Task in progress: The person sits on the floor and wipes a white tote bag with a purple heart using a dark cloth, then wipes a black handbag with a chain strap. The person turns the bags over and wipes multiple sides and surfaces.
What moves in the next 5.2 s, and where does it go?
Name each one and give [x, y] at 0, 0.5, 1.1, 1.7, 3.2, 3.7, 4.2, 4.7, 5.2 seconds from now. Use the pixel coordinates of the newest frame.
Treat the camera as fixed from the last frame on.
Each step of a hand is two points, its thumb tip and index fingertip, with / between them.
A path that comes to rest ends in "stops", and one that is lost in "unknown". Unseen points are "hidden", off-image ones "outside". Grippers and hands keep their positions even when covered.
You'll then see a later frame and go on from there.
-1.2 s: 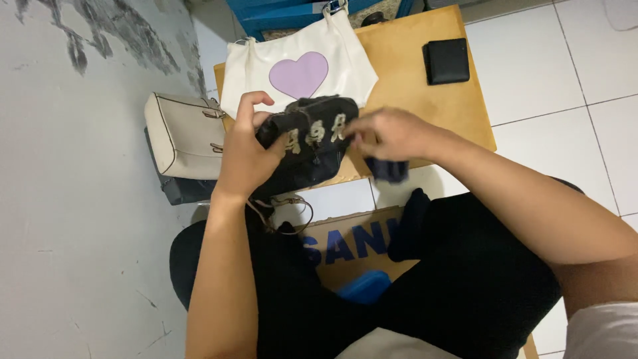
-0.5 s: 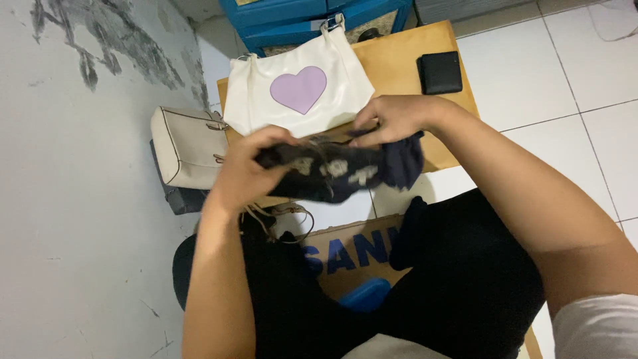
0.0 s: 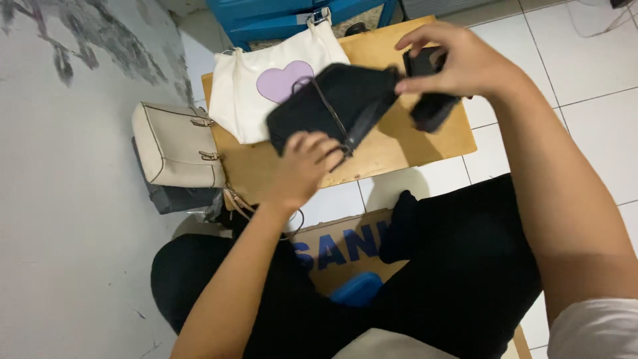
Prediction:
black handbag with chain strap: [334, 108] [344, 140] [341, 133] [346, 134] [368, 105] [381, 73] [366, 63] [381, 67] [360, 53]
dark wiping cloth: [433, 108] [346, 122] [368, 105] [345, 99] [417, 116] stops
left hand: [320, 162]/[342, 153] [326, 159]/[310, 127] [331, 162]/[306, 142] [333, 169]/[308, 140] [323, 127]/[336, 113] [333, 130]/[327, 116] [234, 65]/[301, 56] [332, 140]/[348, 116] [310, 99]/[275, 74]
right hand: [402, 92]/[399, 53] [336, 142]/[340, 99] [378, 117]/[362, 104] [346, 107]/[343, 97] [459, 32]/[376, 82] [435, 68]/[423, 50] [447, 61]/[443, 39] [433, 25]/[428, 11] [432, 18]/outside

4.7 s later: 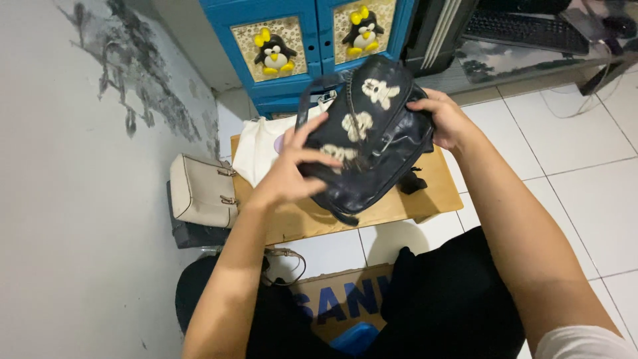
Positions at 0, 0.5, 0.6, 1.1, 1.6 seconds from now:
black handbag with chain strap: [366, 135] [350, 124] [340, 121] [311, 116] [299, 139]
left hand: [326, 186]/[338, 168] [311, 155]/[286, 137] [301, 146]/[271, 119] [277, 123]/[258, 103] [268, 144]/[249, 131]
right hand: [406, 107]/[402, 98] [402, 103]/[395, 88] [400, 107]/[382, 84] [342, 117]/[342, 109] [324, 132]/[332, 121]

